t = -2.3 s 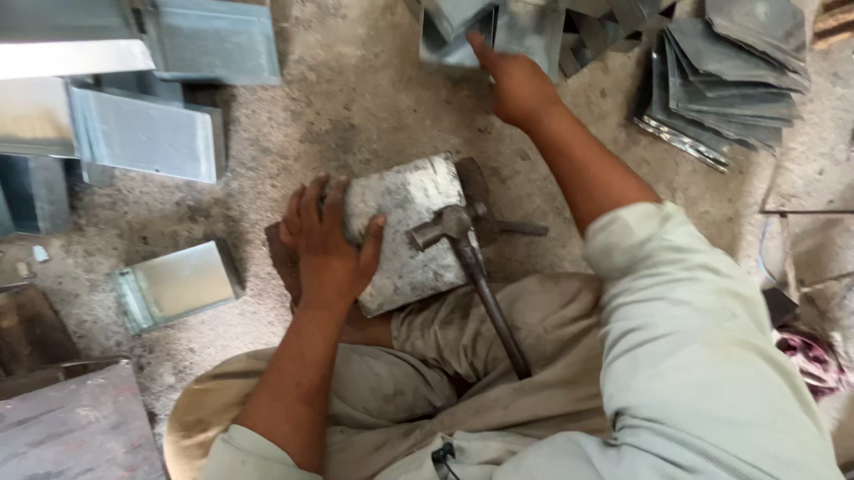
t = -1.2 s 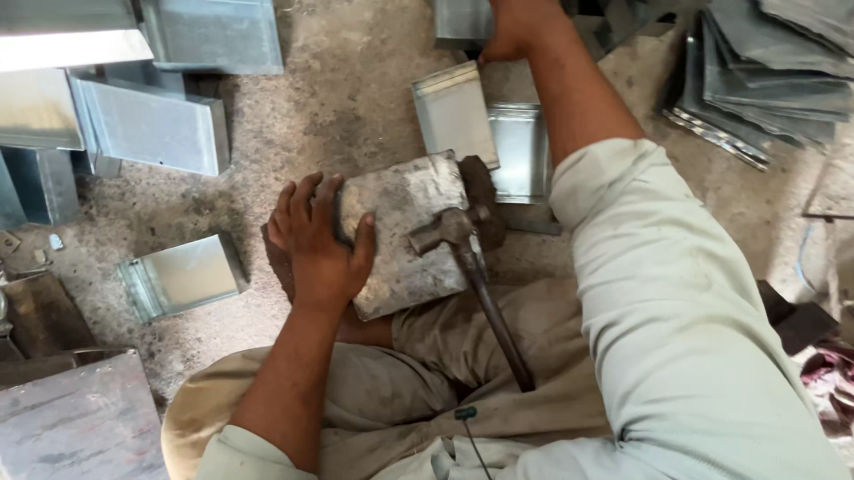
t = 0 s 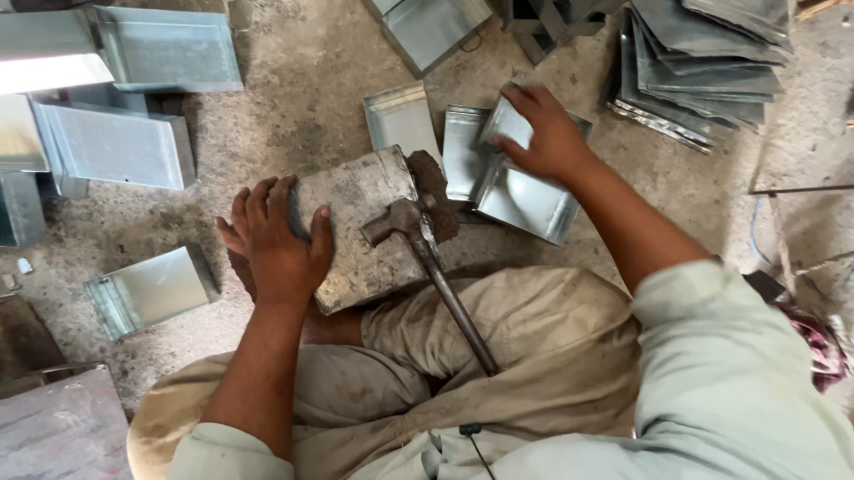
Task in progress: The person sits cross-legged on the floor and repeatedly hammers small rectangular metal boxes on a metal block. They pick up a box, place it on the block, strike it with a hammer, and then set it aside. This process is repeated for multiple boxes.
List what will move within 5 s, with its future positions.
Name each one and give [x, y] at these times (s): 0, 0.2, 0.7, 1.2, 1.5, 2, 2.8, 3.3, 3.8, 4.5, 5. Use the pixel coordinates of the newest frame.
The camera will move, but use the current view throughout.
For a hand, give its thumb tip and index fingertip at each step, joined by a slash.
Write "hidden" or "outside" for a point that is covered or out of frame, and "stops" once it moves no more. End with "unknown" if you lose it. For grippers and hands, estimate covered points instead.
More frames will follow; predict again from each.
ball-peen hammer: [424, 256] [424, 256] [424, 256] [424, 256] [424, 256] [424, 256] [424, 256] [424, 256] [424, 256] [436, 238] [494, 266]
rectangular sheet-metal box: [402, 124] [402, 124] [402, 124] [402, 124] [402, 124] [400, 122] [472, 291] [487, 388] [437, 350] [260, 276] [289, 276]
rectangular sheet-metal box: [430, 29] [416, 27] [407, 21] [489, 150] [500, 179] [511, 137] stops
rectangular sheet-metal box: hidden hidden [476, 14] [572, 113] [603, 118] stops
rectangular sheet-metal box: [526, 197] [585, 216] stops
left hand: [324, 213]/[292, 182] [325, 216]/[296, 184] [333, 214]/[301, 180] [326, 212]/[296, 181] [326, 212]/[296, 178] [331, 213]/[299, 182] [431, 325]/[401, 276] [400, 397]/[397, 356] [338, 319]/[341, 307] [212, 268]/[211, 265] [297, 248]/[302, 230]
right hand: [498, 144]/[508, 90] [419, 75]/[416, 26] [410, 33]/[405, 19] [559, 172]/[539, 129] [561, 200]/[535, 166] [433, 116]/[424, 45] [513, 278]/[506, 234] [588, 380]/[547, 269] [492, 263]/[496, 209] [434, 265]/[471, 204] [491, 309]/[510, 264]

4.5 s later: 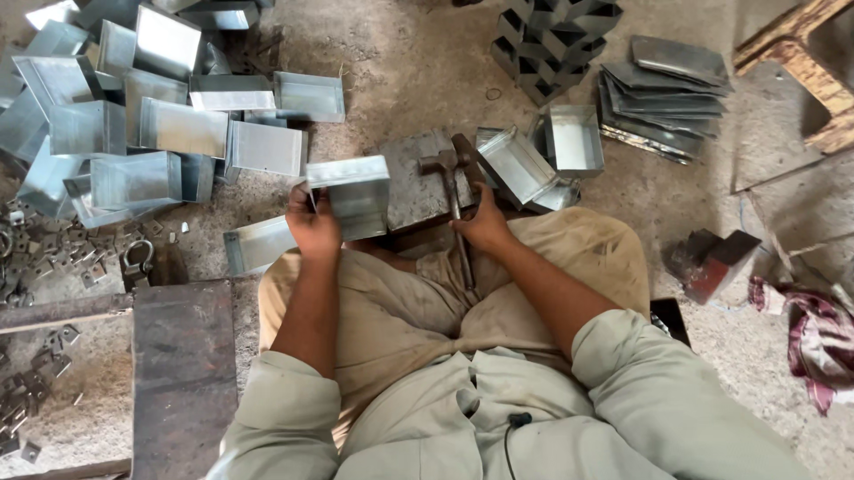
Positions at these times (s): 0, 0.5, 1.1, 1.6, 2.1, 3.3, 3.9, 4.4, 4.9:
ball-peen hammer: [454, 197] [468, 143] [435, 156] [497, 118] [480, 117] [377, 114] [386, 137] [383, 130] [404, 147]
rectangular sheet-metal box: [347, 197] [366, 175] [367, 176] [372, 173] [388, 169] [409, 157] [405, 151] [403, 153] [400, 162]
left hand: [323, 190]/[323, 187] [371, 167]/[375, 156] [372, 168]/[377, 160] [380, 164]/[383, 159] [376, 168]/[375, 146] [385, 164]/[376, 145] [383, 162]/[372, 147] stops
right hand: [453, 221]/[478, 183] [475, 186]/[484, 161] [455, 188]/[456, 146] [499, 170]/[514, 136] [489, 156]/[499, 126] [417, 154]/[411, 116] [426, 175]/[414, 137] [421, 171]/[408, 138] [437, 183]/[435, 146]

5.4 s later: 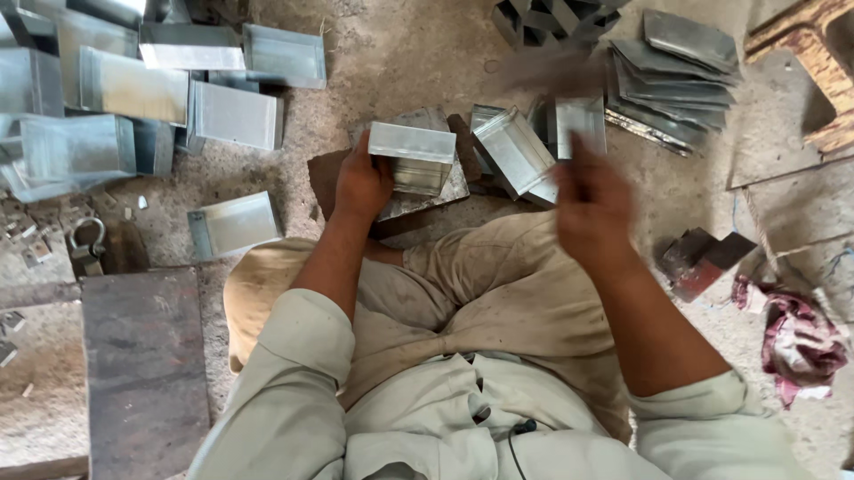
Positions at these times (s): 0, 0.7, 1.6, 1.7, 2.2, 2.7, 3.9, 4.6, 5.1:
ball-peen hammer: [567, 107] [511, 126] [483, 184] [483, 186] [479, 187] [478, 187] [638, 98] [743, 45] [438, 92]
rectangular sheet-metal box: [411, 157] [408, 154] [394, 150] [408, 142] [383, 159] [372, 164] [376, 170] [434, 155] [429, 147]
left hand: [382, 151]/[379, 130] [378, 149]/[378, 132] [358, 133]/[352, 111] [369, 142]/[375, 111] [396, 136]/[395, 114] [401, 158]/[365, 118] [380, 165]/[388, 149] [397, 158]/[390, 135] [397, 157]/[391, 139]
right hand: [560, 171]/[575, 137] [510, 177]/[527, 136] [479, 206]/[476, 191] [479, 208]/[476, 191] [473, 209]/[472, 191] [472, 212]/[472, 191] [575, 148]/[608, 111] [633, 120]/[645, 114] [457, 155]/[457, 105]

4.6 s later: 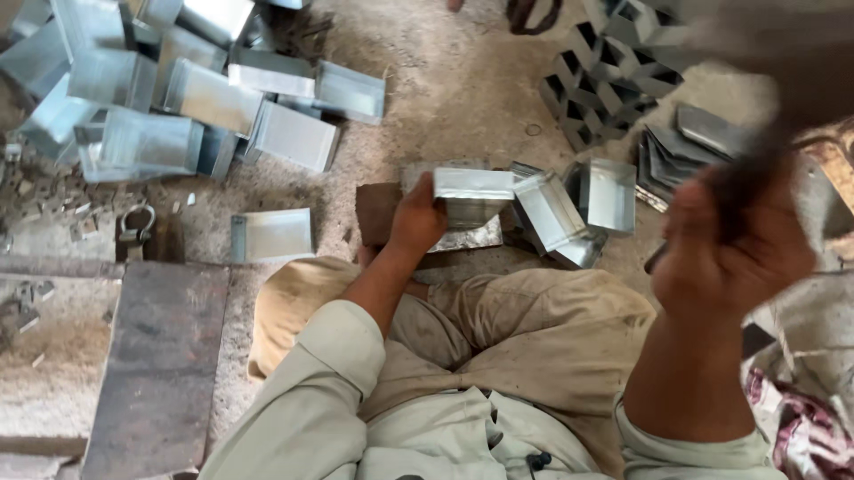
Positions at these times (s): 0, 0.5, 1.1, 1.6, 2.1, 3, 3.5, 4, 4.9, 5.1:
ball-peen hammer: [767, 140] [492, 144] [580, 210] [509, 198] [500, 226] [738, 252] [509, 211] [605, 202] [472, 244] [472, 244]
rectangular sheet-metal box: [472, 197] [473, 188] [432, 196] [410, 207] [412, 218] [428, 176] [427, 170] [391, 230] hidden hidden
left hand: [438, 196]/[436, 174] [438, 195]/[435, 178] [427, 200]/[438, 179] [429, 195]/[439, 187] [448, 223]/[422, 171] [458, 223]/[407, 147] [456, 219]/[403, 144] [410, 208]/[404, 225] [247, 78]/[172, 14] [345, 131]/[303, 95]
right hand: [666, 190]/[677, 186] [500, 199]/[507, 157] [557, 226]/[573, 208] [507, 222]/[516, 188] [498, 243]/[501, 229] [644, 242]/[629, 240] [506, 239]/[520, 202] [563, 227]/[578, 201] [501, 223]/[516, 202] [512, 210]/[538, 185]

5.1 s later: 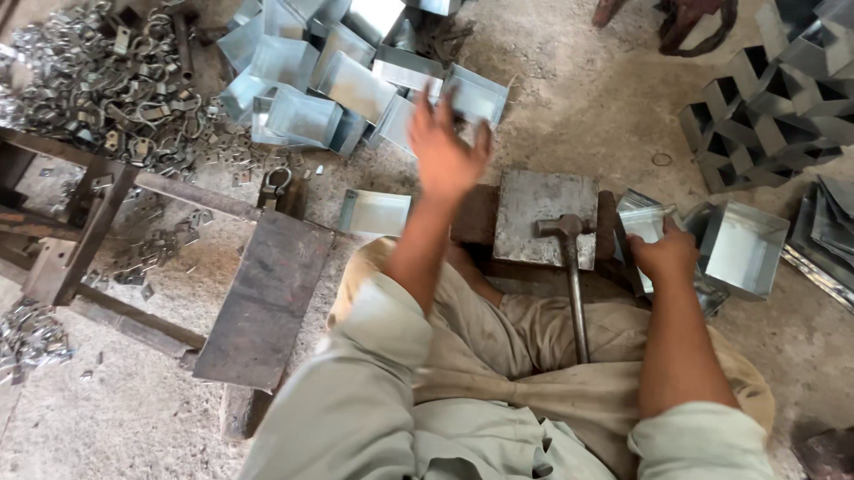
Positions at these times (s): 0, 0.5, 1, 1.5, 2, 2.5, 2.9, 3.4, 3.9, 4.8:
ball-peen hammer: [572, 261] [572, 261] [572, 261] [608, 252] outside [723, 206] [669, 221] [609, 255] [625, 228] [552, 206]
rectangular sheet-metal box: [654, 240] [651, 225] [537, 193] [550, 195] [554, 201] [566, 201] [598, 204] [557, 190] [514, 248] [507, 246]
left hand: [479, 125]/[449, 85] [504, 172]/[492, 150] [520, 203]/[513, 196] [505, 183]/[523, 168] [538, 204]/[546, 195] [543, 205]/[551, 195] [537, 202]/[553, 176] [529, 172]/[525, 169] [506, 224]/[490, 222] [505, 226]/[489, 221]
right hand: [625, 239]/[662, 219] [632, 241]/[645, 231] [614, 232]/[645, 217] [603, 264]/[620, 243] outside [674, 234]/[718, 201] [655, 247]/[677, 217] [596, 270]/[599, 256] [621, 251]/[641, 228] [558, 227]/[574, 201]

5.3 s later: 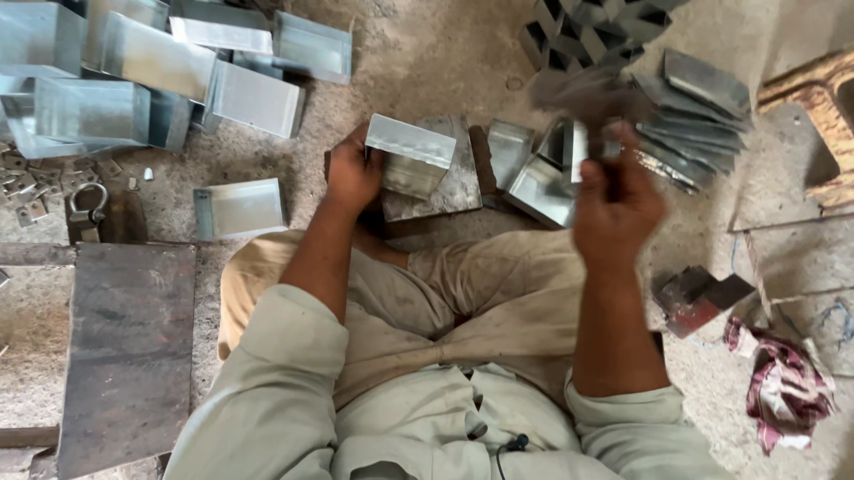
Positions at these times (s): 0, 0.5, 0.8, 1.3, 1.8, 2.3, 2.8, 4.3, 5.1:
ball-peen hammer: [596, 123] [514, 146] [497, 158] [524, 183] [530, 180] [703, 194] [584, 150] [629, 88] [502, 170]
rectangular sheet-metal box: [411, 156] [406, 157] [402, 157] [411, 203] [401, 165] [402, 176] [434, 170] [406, 160] [419, 163]
left hand: [382, 142]/[382, 123] [382, 138]/[384, 123] [382, 137]/[378, 121] [404, 165]/[409, 141] [374, 151]/[390, 130] [407, 176]/[421, 159] [406, 173]/[411, 147] [409, 153]/[421, 140] [436, 170]/[407, 125]
right hand: [584, 167]/[615, 134] [520, 174]/[532, 145] [502, 180]/[513, 153] [516, 190]/[512, 192] [521, 191]/[521, 180] [608, 209]/[629, 188] [572, 184]/[602, 146] [583, 125]/[611, 92] [502, 200]/[507, 173]

